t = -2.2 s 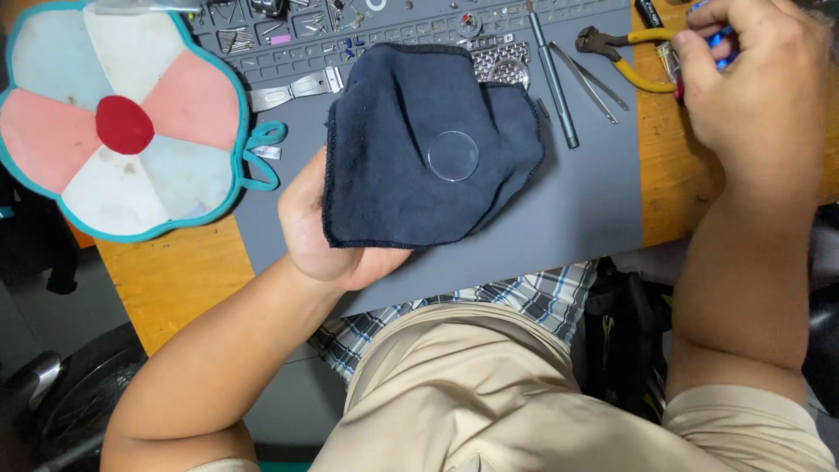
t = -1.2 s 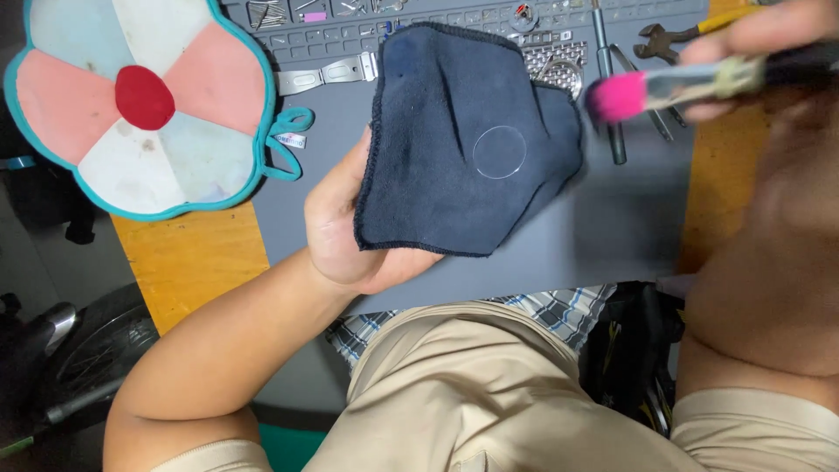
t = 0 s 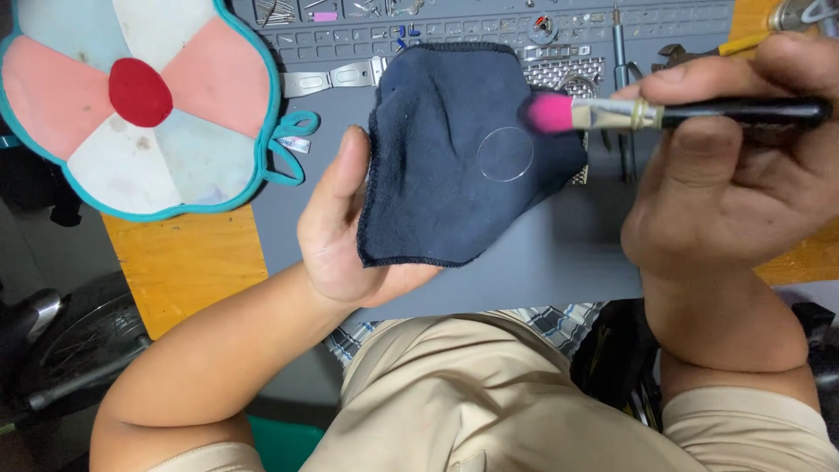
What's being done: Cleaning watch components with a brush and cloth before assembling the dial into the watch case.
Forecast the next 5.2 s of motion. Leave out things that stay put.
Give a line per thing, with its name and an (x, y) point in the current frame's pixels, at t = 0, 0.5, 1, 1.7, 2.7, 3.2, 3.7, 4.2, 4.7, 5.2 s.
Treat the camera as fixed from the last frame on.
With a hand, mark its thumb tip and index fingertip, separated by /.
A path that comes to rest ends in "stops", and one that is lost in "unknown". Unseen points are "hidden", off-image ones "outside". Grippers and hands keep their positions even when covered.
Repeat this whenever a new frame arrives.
dark blue cleaning cloth: (461, 151) (464, 150) (467, 154) (471, 153) (471, 166) (478, 172) (467, 170) (458, 170) (465, 170) (466, 165)
round clear watch crystal: (505, 153) (491, 162) (499, 155) (496, 153) (495, 176) (493, 180) (479, 189) (470, 192) (455, 203) (463, 205)
pink-bristled brush with black handle: (669, 114) (648, 137) (623, 176) (700, 114) (665, 135) (653, 112) (623, 132) (606, 196) (516, 265) (529, 207)
left hand: (356, 138)/(460, 108) (364, 143)/(458, 108) (376, 148)/(469, 111) (385, 155)/(465, 114) (432, 169)/(502, 186) (436, 173)/(499, 178) (429, 163)/(491, 186) (425, 162)/(493, 172) (417, 153)/(495, 158) (379, 137)/(492, 122)
right hand: (677, 131)/(728, 72) (674, 148)/(735, 77) (638, 174)/(685, 144) (731, 125)/(768, 83) (710, 133)/(751, 65) (702, 95)/(720, 28) (668, 116)/(690, 52) (636, 207)/(687, 143) (536, 299)/(562, 311) (573, 196)/(610, 164)

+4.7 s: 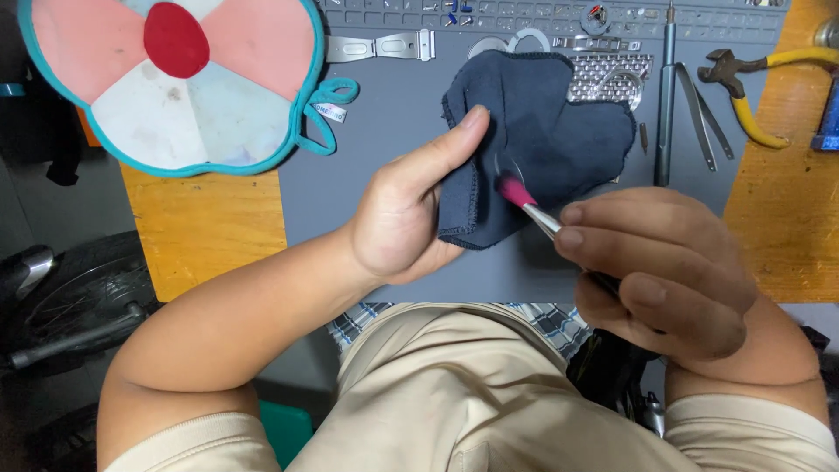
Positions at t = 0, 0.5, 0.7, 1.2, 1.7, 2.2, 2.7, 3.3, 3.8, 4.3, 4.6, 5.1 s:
dark blue cleaning cloth: (527, 138) (519, 138) (532, 142) (520, 133) (536, 145) (538, 146) (528, 142) (503, 142) (534, 147) (408, 125) (384, 120) (360, 131)
round clear watch crystal: (511, 172) (511, 179) (512, 182) (508, 165) (521, 181) (515, 184) (503, 181) (480, 168) (488, 163) (412, 98) (389, 84) (365, 94)
pink-bristled brush with black handle: (570, 240) (588, 180) (651, 192) (658, 160) (587, 199) (608, 215) (827, 116) hidden hidden hidden hidden (745, 164)
left hand: (478, 115)/(560, 127) (437, 97)/(548, 97) (444, 109)/(545, 116) (449, 108)/(538, 107) (466, 126)/(552, 130) (475, 142)/(538, 173) (435, 113)/(531, 101) (344, 101)/(521, 45) (398, 95)/(523, 85) (253, 48)/outside (227, 34)/outside unknown
right hand: (588, 276)/(637, 281) (645, 170)/(690, 138) (672, 195)/(723, 153) (659, 193)/(715, 161) (646, 219)/(696, 190) (644, 219)/(698, 185) (827, 109)/outside (717, 113)/(698, 84) (708, 74)/(667, 112) (611, 156)/(632, 78) (607, 139)/(618, 74) (470, 146)/(460, 97)

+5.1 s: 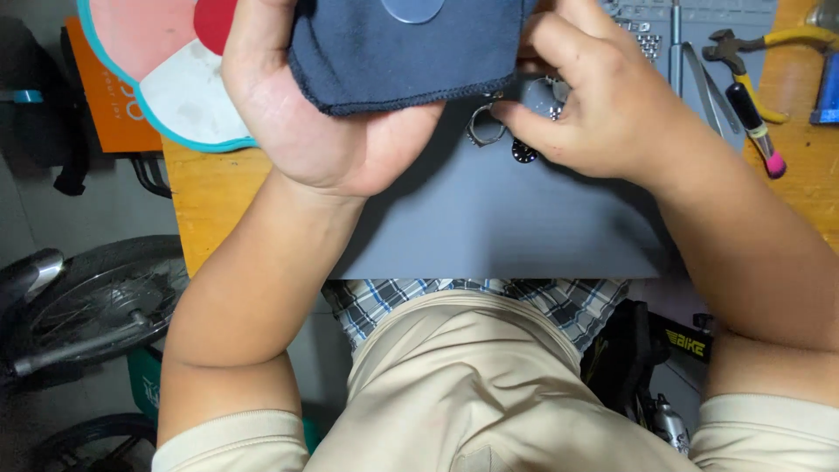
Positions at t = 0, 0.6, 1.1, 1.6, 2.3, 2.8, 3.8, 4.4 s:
dark blue cleaning cloth: (441, 39) (417, 48) (561, 85) (558, 90) (635, 115) (549, 101) (475, 67) (474, 70)
round clear watch crystal: (443, 3) (430, 10) (514, 93) (525, 96) (592, 164) (497, 87) (433, 82) (436, 85)
right hand: (505, 101)/(499, 52) (525, 77)/(527, 45) (643, 92)/(637, 55) (579, 133)/(569, 111) (631, 71)/outside (534, 82)/(537, 101) (489, 74)/(461, 79) (502, 87)/(480, 92)

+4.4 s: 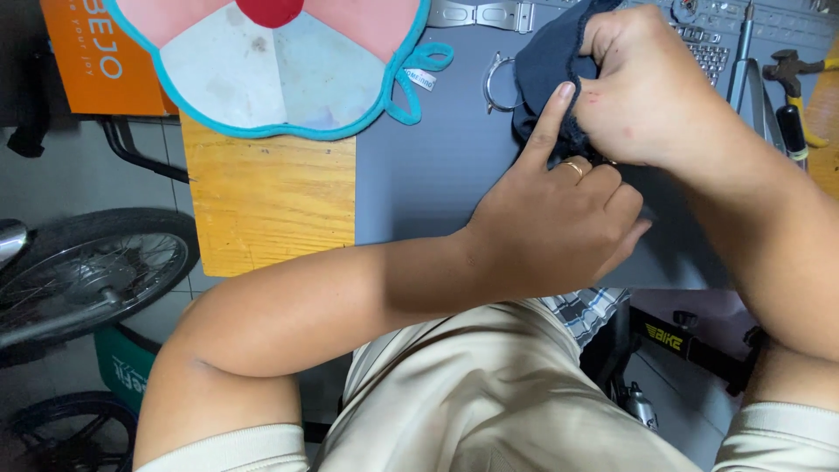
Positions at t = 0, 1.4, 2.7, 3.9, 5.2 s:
dark blue cleaning cloth: (551, 72) (544, 97) (549, 108) (497, 167) outside
left hand: (643, 217)/(599, 214) (481, 161)/(522, 109) (474, 150)/(507, 88) (468, 148)/(503, 91) (548, 109)/(530, 74)
right hand: (579, 93)/(554, 96) (566, 88)/(570, 101) (571, 86)/(580, 107) (536, 181)/(548, 170) outside

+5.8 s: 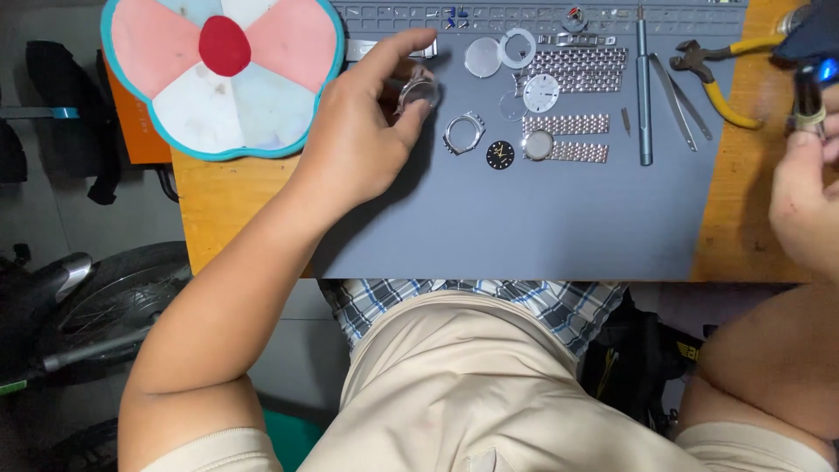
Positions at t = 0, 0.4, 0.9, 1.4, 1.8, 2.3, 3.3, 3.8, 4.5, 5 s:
pink-bristled brush with black handle: (809, 111) (676, 79) (633, 151) (665, 95) (627, 90) (585, 122) (620, 129) (550, 179) (566, 182) (621, 94)
round silver watch case: (418, 96) (517, 80) (528, 136) (500, 95) (519, 106) (517, 103) (458, 129) (480, 152) (516, 146) (603, 79)
left hand: (427, 107)/(434, 41) (515, 89)/(517, 42) (524, 122)/(536, 97) (495, 79)/(492, 49) (499, 94)/(524, 48) (500, 96)/(531, 54) (482, 64)/(507, 69) (493, 85)/(544, 85) (498, 86)/(508, 46) (500, 75)/(508, 43)
right hand: (783, 136)/(819, 122) (601, 91)/(630, 86) (552, 116)/(605, 154) (657, 104)/(607, 101) (565, 104)/(580, 79) (547, 116)/(557, 93) (564, 131)/(577, 107) (502, 187)/(515, 167) (533, 139)/(573, 139) (631, 101)/(642, 87)

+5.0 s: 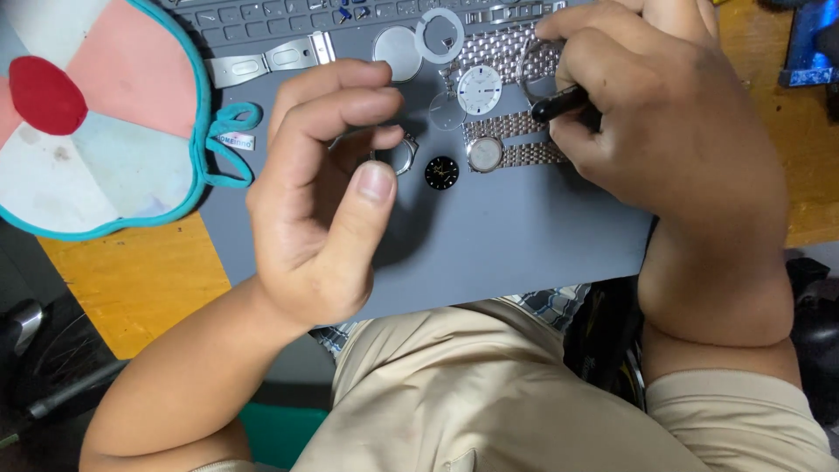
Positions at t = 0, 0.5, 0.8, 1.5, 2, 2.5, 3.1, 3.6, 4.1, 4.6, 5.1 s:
pink-bristled brush with black handle: (564, 104) (551, 117) (594, 105) (618, 47) (653, 19) (667, 25) (661, 40) (669, 55) (630, 35) (514, 110) (566, 124)
round silver watch case: (544, 68) (533, 89) (538, 91) (538, 91) (538, 91) (538, 91) (538, 91) (538, 91) (538, 91) hidden hidden
white watch dial: (478, 90) (478, 90) (478, 90) (478, 90) (478, 90) (478, 90) (478, 90) (478, 90) (478, 90) (478, 90) (502, 109)
left hand: (370, 169)/(383, 99) (361, 161)/(324, 75) (278, 123)/(179, 34) (452, 212)/(405, 213) (500, 328)/(459, 333) (492, 322)/(496, 327) (444, 241)/(449, 244) (441, 225)/(446, 223) (481, 257)/(484, 245) (490, 294)/(491, 269) (486, 389)/(497, 346)
right hand: (579, 107)/(588, 94) (569, 124)/(575, 109) (559, 105)/(599, 105) (557, 35)/(623, 61) (592, 11)/(626, 29) (604, 9)/(611, 39) (600, 35)/(608, 64) (606, 33)/(614, 59) (568, 37)/(578, 41) (494, 117)/(498, 66) (500, 123)/(518, 116)

